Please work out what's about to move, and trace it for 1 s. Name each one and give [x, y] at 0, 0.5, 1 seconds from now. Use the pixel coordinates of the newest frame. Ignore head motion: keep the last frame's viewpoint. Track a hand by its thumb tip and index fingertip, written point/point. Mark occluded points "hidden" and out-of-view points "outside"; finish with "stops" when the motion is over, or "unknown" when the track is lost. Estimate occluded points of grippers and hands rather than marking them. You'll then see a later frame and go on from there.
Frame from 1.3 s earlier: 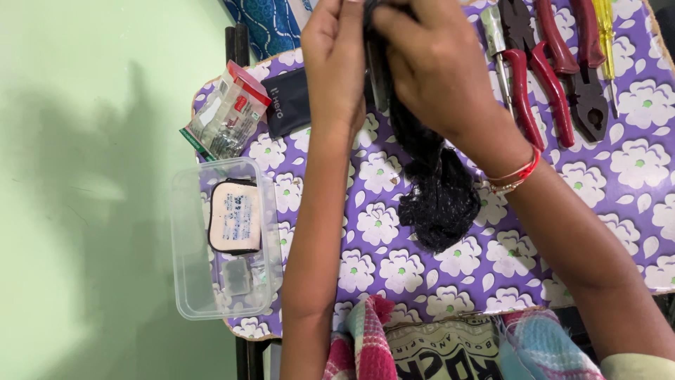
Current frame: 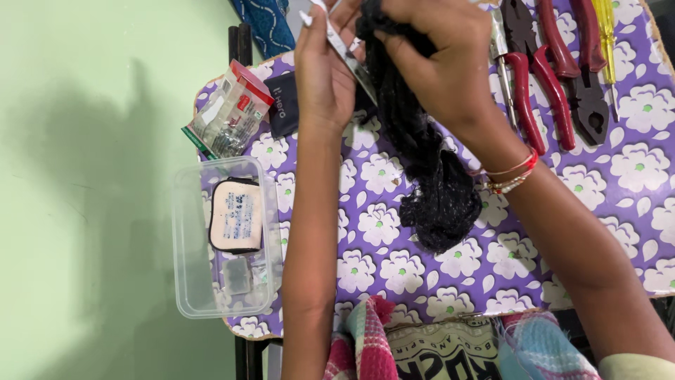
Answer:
silver metal wrench: [343, 51] [356, 52] [320, 52]
black cloth: [422, 153] [428, 170] [430, 189]
left hand: [312, 5]/outside [326, 6]/outside [272, 6]/outside
right hand: [387, 33]/[388, 13] [376, 78]/[366, 61] [357, 153]/[348, 128]

